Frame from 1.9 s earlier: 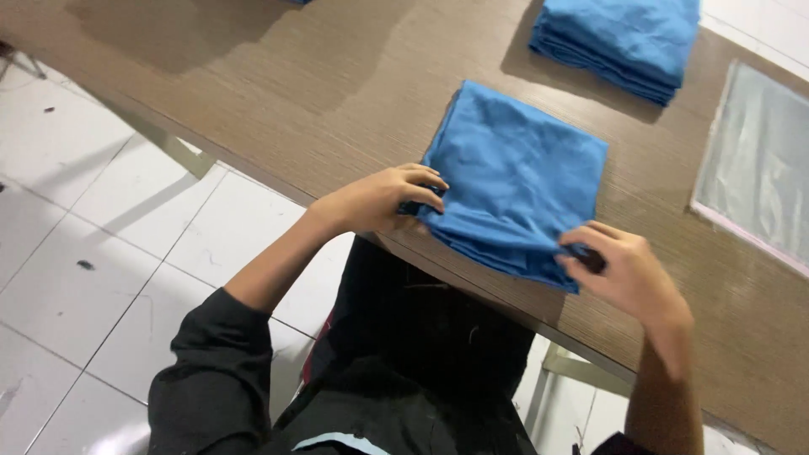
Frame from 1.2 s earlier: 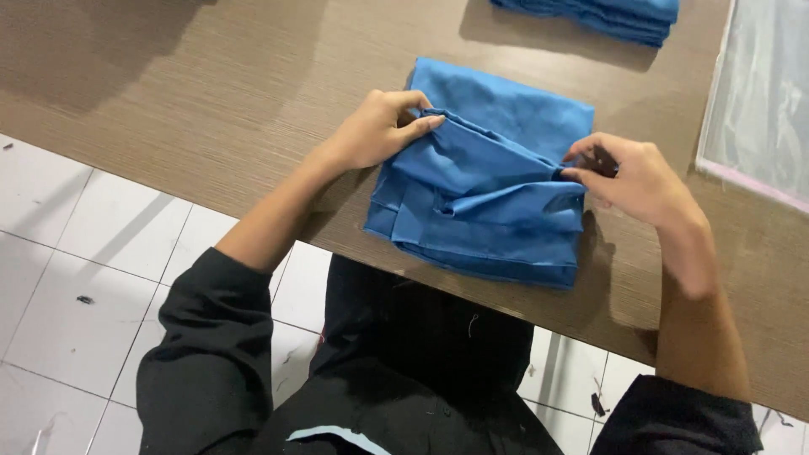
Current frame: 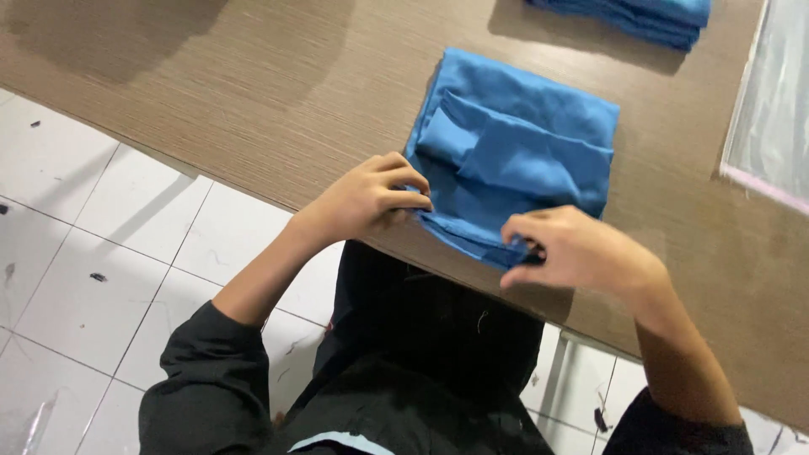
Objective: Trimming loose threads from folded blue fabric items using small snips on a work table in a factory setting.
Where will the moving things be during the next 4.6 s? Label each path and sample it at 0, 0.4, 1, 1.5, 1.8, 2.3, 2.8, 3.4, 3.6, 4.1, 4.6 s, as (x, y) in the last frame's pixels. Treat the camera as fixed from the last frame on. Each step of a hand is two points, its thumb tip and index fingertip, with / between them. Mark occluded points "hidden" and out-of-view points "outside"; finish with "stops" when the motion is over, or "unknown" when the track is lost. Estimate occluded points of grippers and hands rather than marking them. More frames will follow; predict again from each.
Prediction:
folded blue fabric item: (511, 159) (516, 155) (512, 154) (514, 155) (512, 155) (519, 157) (522, 154) (521, 142) (522, 135) stops
small thread snips: (533, 255) (591, 197) (596, 180) (591, 185) (591, 184) (596, 196) (626, 201) (627, 185) (639, 180) (594, 219) (572, 196)
left hand: (414, 215)/(427, 205) (442, 162)/(428, 165) (545, 270)/(531, 251) (545, 250)/(538, 226) (544, 230)/(545, 226) (551, 237)/(551, 234) (570, 204)/(564, 204) (574, 194)/(568, 202) (576, 177)/(567, 190) (567, 176)/(556, 190) (568, 168)/(561, 176)
right hand: (509, 278)/(504, 236) (553, 202)/(576, 172) (547, 194)/(578, 177) (554, 192)/(574, 179) (558, 194)/(578, 178) (559, 200)/(577, 183) (583, 201)/(595, 181) (598, 183)/(616, 206) (597, 185)/(627, 177) (591, 228)/(581, 194) (576, 210)/(588, 196)

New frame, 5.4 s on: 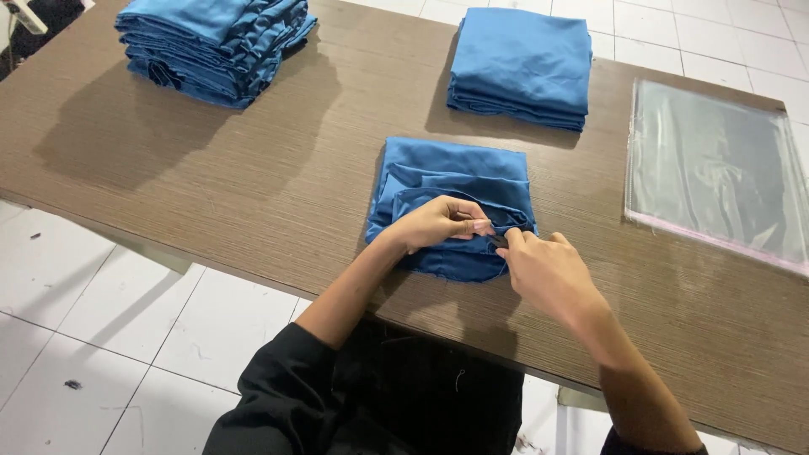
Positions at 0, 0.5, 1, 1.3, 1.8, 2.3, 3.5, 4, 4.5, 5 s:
small thread snips: (501, 241) (501, 243) (534, 245) (527, 262) (531, 259) (530, 231) (535, 220) (536, 236) (534, 234) (521, 233)
left hand: (489, 225)/(491, 228) (491, 225)/(490, 229) (494, 212)/(491, 218) (491, 221)/(486, 231) (502, 231)/(500, 239) (498, 229)/(500, 239) (496, 231)/(494, 229) (501, 225)/(503, 222) (503, 214)/(505, 213) (502, 216)/(506, 216)
right hand: (509, 251)/(514, 249) (509, 251)/(513, 253) (523, 257)/(521, 234) (526, 271)/(533, 263) (537, 272)/(538, 262) (524, 244)/(525, 215) (515, 224)/(527, 205) (527, 244)/(530, 229) (530, 246)/(531, 228) (521, 246)/(524, 230)

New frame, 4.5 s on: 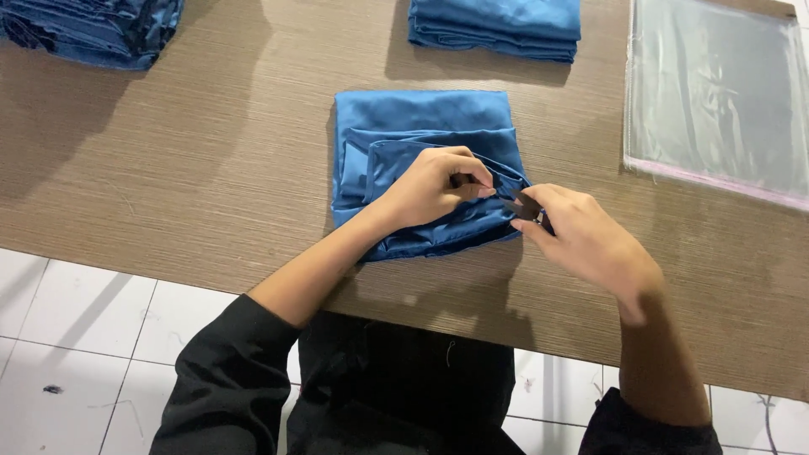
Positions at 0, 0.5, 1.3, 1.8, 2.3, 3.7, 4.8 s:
folded blue fabric item: (426, 171) (425, 172) (420, 171) (424, 178) (424, 180) (419, 189) (420, 188)
small thread snips: (526, 209) (511, 209) (516, 218) (527, 232) (498, 216) (389, 260) (373, 269)
left hand: (489, 190)/(492, 189) (488, 193)/(493, 193) (482, 189)/(483, 193) (427, 387)/(430, 366) (337, 223)/(341, 209) (363, 291)/(359, 288) (331, 216)/(331, 222)
right hand: (522, 225)/(522, 201) (512, 226)/(513, 203) (510, 232)/(512, 218) (509, 257)/(507, 232) (498, 226)/(487, 186) (396, 267)/(372, 243) (380, 285)/(359, 264)

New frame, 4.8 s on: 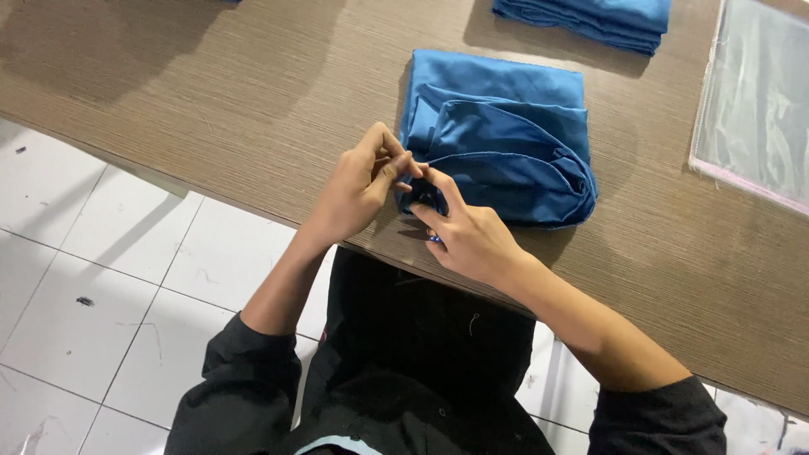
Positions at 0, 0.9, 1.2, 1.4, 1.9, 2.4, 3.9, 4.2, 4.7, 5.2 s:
small thread snips: (429, 217) (438, 227) (434, 234) (431, 234) (434, 229) (447, 177) (421, 160) (422, 164) (426, 164) (414, 160)
left hand: (407, 153)/(405, 160) (411, 182)/(412, 174) (402, 160)/(403, 162) (399, 156)/(401, 158) (412, 162)/(407, 158) (404, 155)/(404, 154) (403, 154)/(400, 153) (394, 159)/(392, 156) stops
right hand: (432, 235)/(416, 210) (446, 234)/(426, 203) (440, 242)/(423, 215) (441, 242)/(421, 214) (439, 239)/(427, 215) (435, 196)/(437, 171) (429, 168)/(434, 165) (427, 173)/(432, 169) (433, 174)/(436, 177) (418, 169)/(427, 179)

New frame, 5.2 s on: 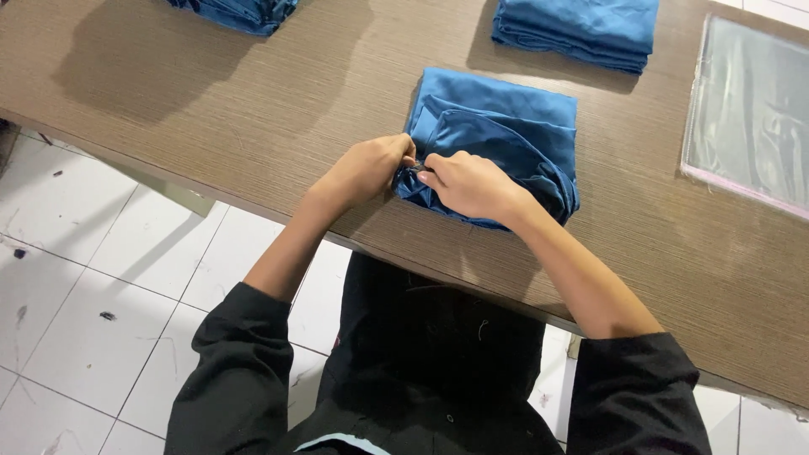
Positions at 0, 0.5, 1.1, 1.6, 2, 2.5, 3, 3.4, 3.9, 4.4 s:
small thread snips: (423, 167) (449, 149) (560, 193) (540, 217) (519, 214) (522, 197) (517, 200) (510, 203) (503, 207) (476, 203)
left hand: (408, 170)/(403, 163) (307, 118)/(323, 112) (391, 192)/(393, 162) (451, 203)/(453, 196) (466, 207)/(462, 199) (472, 189)/(477, 179) (475, 220)/(471, 213) (476, 213)/(467, 215) (467, 194)/(460, 199) (472, 192)/(460, 196)
right hand: (427, 174)/(435, 185) (453, 159)/(459, 166) (536, 224)/(545, 186) (514, 232)/(516, 199) (514, 216)/(522, 208) (516, 194)/(522, 199) (515, 202)/(519, 191) (507, 208)/(510, 197) (500, 218)/(508, 198) (479, 215)/(491, 212)

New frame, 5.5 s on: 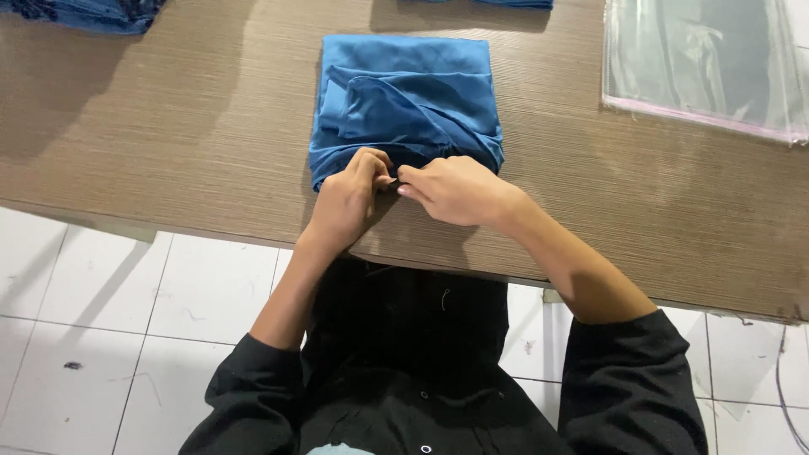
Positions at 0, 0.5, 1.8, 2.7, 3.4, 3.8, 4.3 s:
small thread snips: (397, 182) (414, 152) (421, 170) (412, 182) stops
left hand: (393, 175)/(381, 179) (419, 227)/(402, 225) (400, 185)/(396, 183) (396, 175)/(393, 175) stops
right hand: (407, 188)/(400, 178) (415, 161)/(423, 167) (418, 177)/(427, 185) (419, 186)/(430, 192) (419, 189)/(428, 188) (416, 189)/(429, 191) (414, 181)/(429, 190)

